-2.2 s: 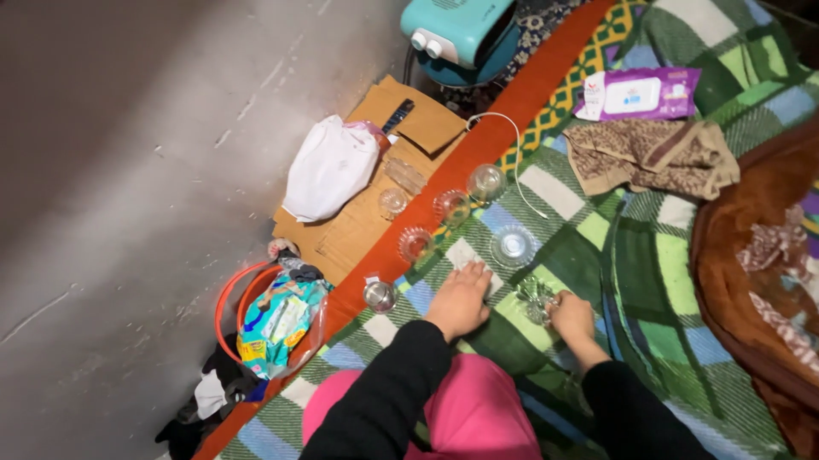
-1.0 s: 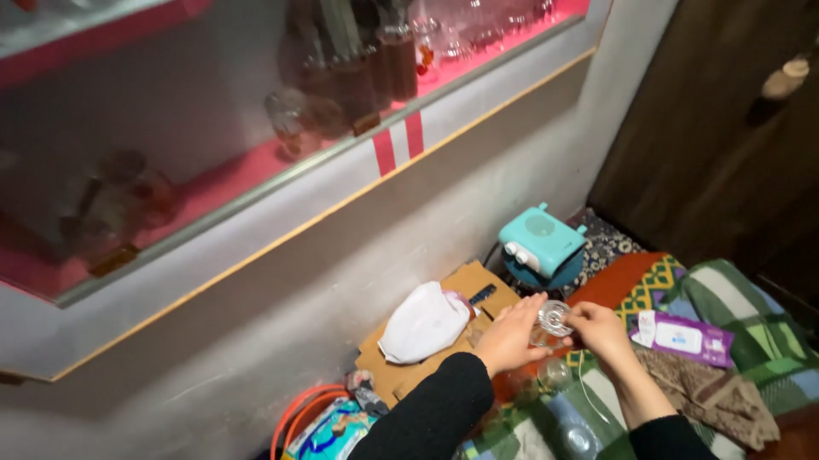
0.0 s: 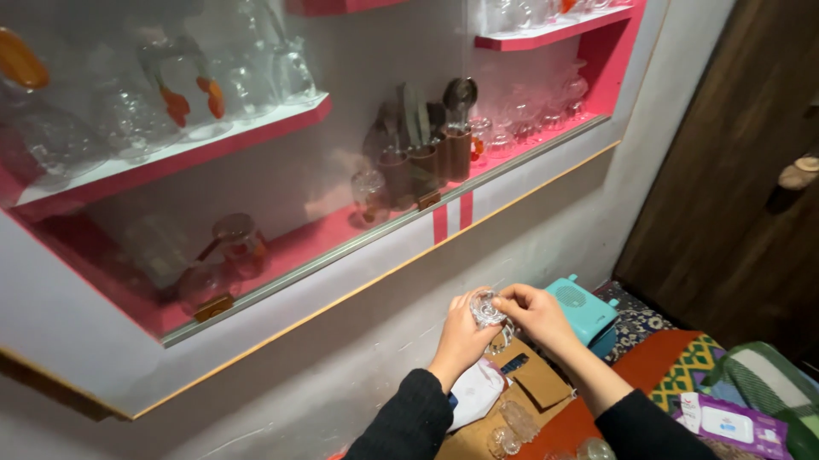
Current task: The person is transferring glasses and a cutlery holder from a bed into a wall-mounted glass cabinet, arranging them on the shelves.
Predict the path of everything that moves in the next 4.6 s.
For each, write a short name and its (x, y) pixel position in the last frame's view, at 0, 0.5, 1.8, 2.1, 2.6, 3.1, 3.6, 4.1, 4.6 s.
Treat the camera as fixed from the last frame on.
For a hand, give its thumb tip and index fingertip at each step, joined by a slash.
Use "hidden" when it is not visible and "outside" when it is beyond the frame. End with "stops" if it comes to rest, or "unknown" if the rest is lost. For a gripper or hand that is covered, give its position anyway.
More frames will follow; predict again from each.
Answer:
ribbed glass dessert bowl: (489, 313) (553, 319) (612, 408) (626, 433) (563, 373) (424, 337) (338, 356) (332, 357) (332, 359)
front sliding glass door: (256, 141) (256, 141) (256, 141) (256, 141) (256, 141) (256, 141) (256, 141) (256, 141) (281, 174)
left hand: (499, 325)/(492, 293) (551, 334)/(544, 291) (620, 426)/(616, 379) (625, 448)/(626, 401) (559, 389)/(559, 342) (405, 343)/(385, 296) (219, 357)/(160, 347) (198, 364)/(152, 347) (193, 366)/(150, 350)
right hand: (495, 303)/(494, 303) (547, 328)/(555, 295) outside outside (554, 390)/(562, 349) (420, 346)/(433, 308) (332, 369)/(341, 324) (326, 371)/(336, 325) (326, 374)/(335, 327)

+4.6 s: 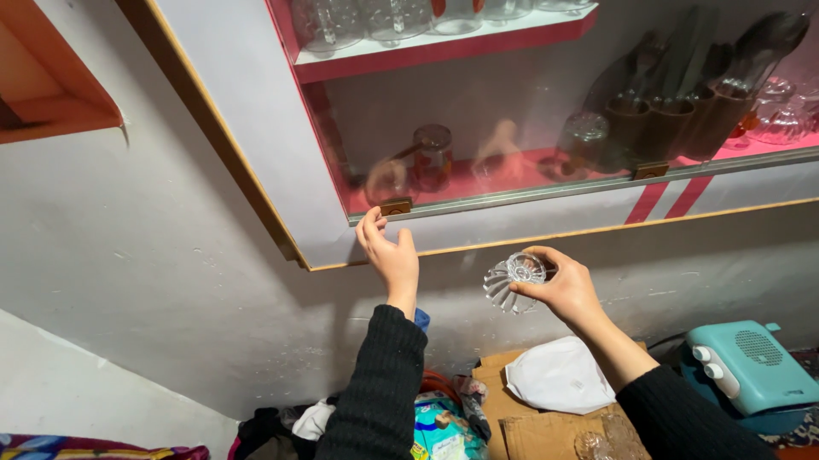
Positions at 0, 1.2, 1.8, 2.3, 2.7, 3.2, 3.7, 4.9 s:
ribbed glass dessert bowl: (516, 280) (523, 280) (526, 280) (528, 277) (532, 279) (539, 281) (549, 285) (721, 422)
front sliding glass door: (521, 89) (535, 90) (546, 88) (558, 87) (570, 85) (589, 82) (604, 82) hidden
left hand: (400, 237)/(378, 212) (408, 232)/(395, 205) (413, 234)/(406, 205) (423, 232)/(416, 204) (434, 231)/(427, 202) (451, 229)/(443, 200) (464, 227)/(456, 197) (604, 352)/(607, 315)
right hand: (509, 290)/(526, 253) (516, 287)/(534, 253) (519, 287)/(537, 253) (520, 285)/(539, 251) (525, 286)/(544, 252) (531, 287)/(552, 253) (543, 290)/(564, 257) (708, 424)/(751, 409)

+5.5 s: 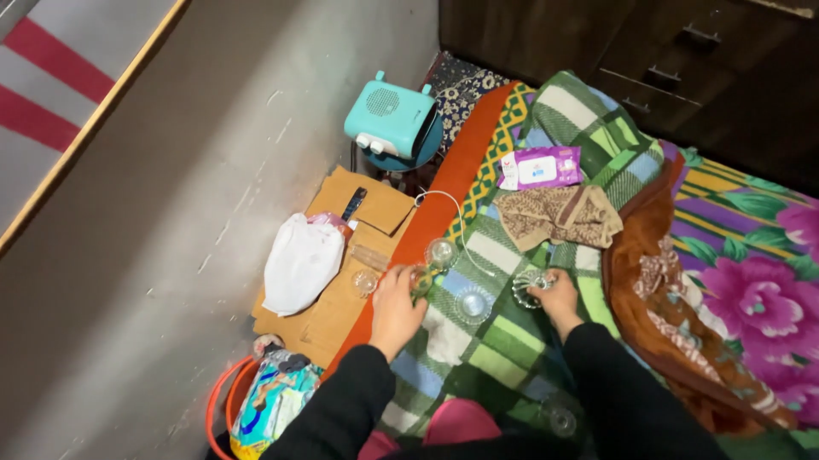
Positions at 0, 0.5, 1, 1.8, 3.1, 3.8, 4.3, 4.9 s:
left hand: (423, 302)/(415, 267) (403, 293)/(389, 259) (164, 340)/(103, 315) outside outside outside outside outside
right hand: (526, 289)/(548, 273) (495, 269)/(509, 255) (242, 280)/(227, 269) outside outside outside outside outside

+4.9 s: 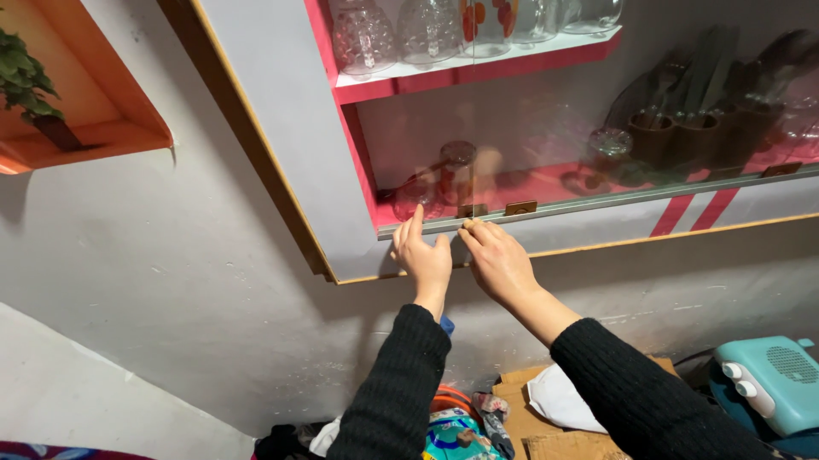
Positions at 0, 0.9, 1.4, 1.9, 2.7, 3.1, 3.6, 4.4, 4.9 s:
front sliding glass door: (660, 93) (660, 93) (660, 93) (660, 93) (683, 31) (688, 33) (722, 33) (725, 46) (721, 51)
rear sliding glass door: (609, 96) (640, 79) (658, 38) (667, 24) (682, 31) (689, 33) (724, 33) (726, 47) (720, 52)
left hand: (440, 241)/(421, 209) (453, 242)/(447, 205) (458, 245)/(449, 203) (480, 241)/(451, 196) (501, 240)/(457, 200) (505, 241)/(458, 200) (527, 244)/(478, 202) (550, 245)/(496, 199) (553, 242)/(499, 196)
right hand: (475, 253)/(462, 233) (468, 225)/(453, 214) (446, 165)/(439, 147) (465, 171)/(448, 147) (462, 170)/(452, 147) (461, 172)/(453, 149) (489, 167)/(476, 139) (507, 169)/(498, 140) (510, 161)/(499, 135)

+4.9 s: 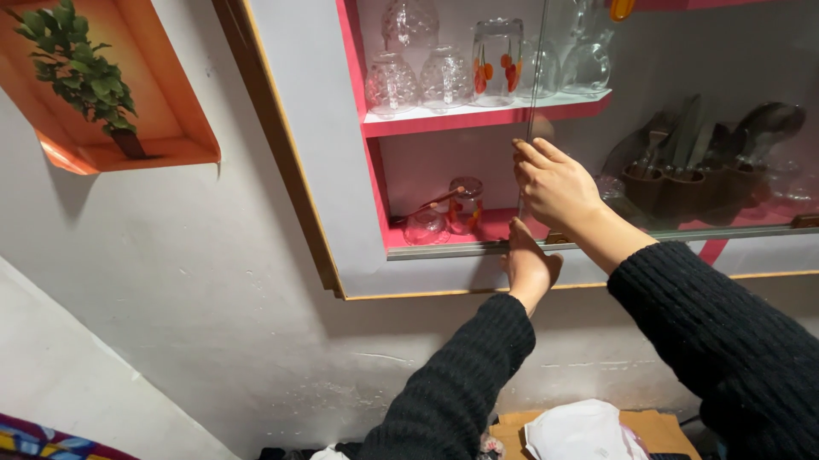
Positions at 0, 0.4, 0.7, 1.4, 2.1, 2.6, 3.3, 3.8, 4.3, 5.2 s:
front sliding glass door: (695, 110) (701, 114) (716, 112) (745, 114) (755, 118) (747, 123) (738, 139) stops
rear sliding glass door: (691, 110) (697, 114) (711, 112) (739, 114) (751, 119) (744, 123) (734, 139) stops
fork with brown handle: (433, 202) (433, 202) (433, 202) (433, 202) (433, 202) (433, 202) (449, 192) (455, 188) (514, 208) (578, 314)
small metal spoon: hidden hidden hidden hidden hidden hidden hidden (441, 203) (474, 222) (594, 337)
left hand: (558, 258)/(513, 217) (564, 259)/(518, 217) (578, 258)/(529, 215) (594, 257)/(548, 216) (609, 254)/(563, 212) (596, 256)/(562, 212) (442, 211)/(436, 187) (441, 204)/(449, 192) (501, 269)/(505, 249) (584, 327)/(591, 347)
right hand: (524, 186)/(516, 165) (531, 182)/(525, 165) (545, 179)/(539, 164) (566, 180)/(555, 158) (584, 180)/(570, 156) (570, 179)/(560, 162) (472, 189)/(467, 188) (473, 190)/(475, 187) (560, 243)/(559, 246) (578, 291)/(580, 296)

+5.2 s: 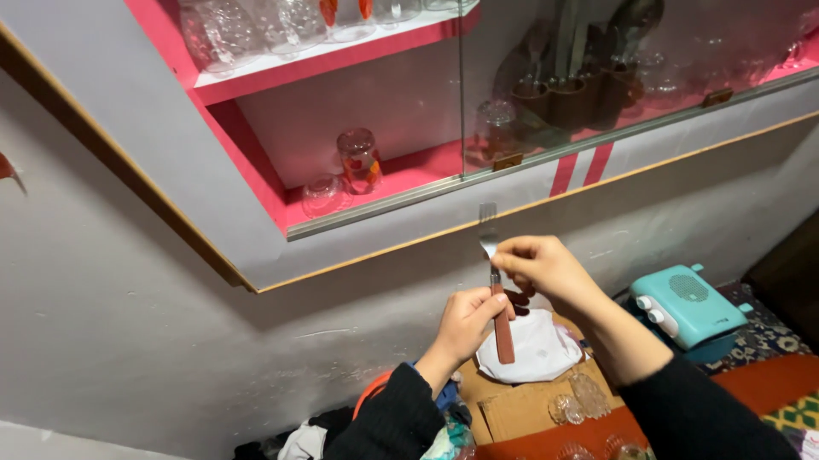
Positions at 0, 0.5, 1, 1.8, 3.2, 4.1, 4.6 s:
fork with brown handle: (496, 284) (483, 272) (479, 276) (388, 180) (482, 73) (517, 86) (524, 90)
small metal spoon: (516, 302) (526, 283) (520, 253) (461, 206) (487, 221) (489, 225) (489, 227)
left hand: (505, 294)/(515, 313) (492, 283)/(502, 308) (489, 287)/(501, 308) (404, 185)/(405, 182) (497, 69)/(489, 73) (514, 87)/(519, 84) (524, 89)/(507, 89)
right hand: (493, 256)/(497, 260) (535, 226)/(529, 245) (524, 245)/(503, 250) (463, 213)/(473, 214) (490, 219)/(497, 215) stops

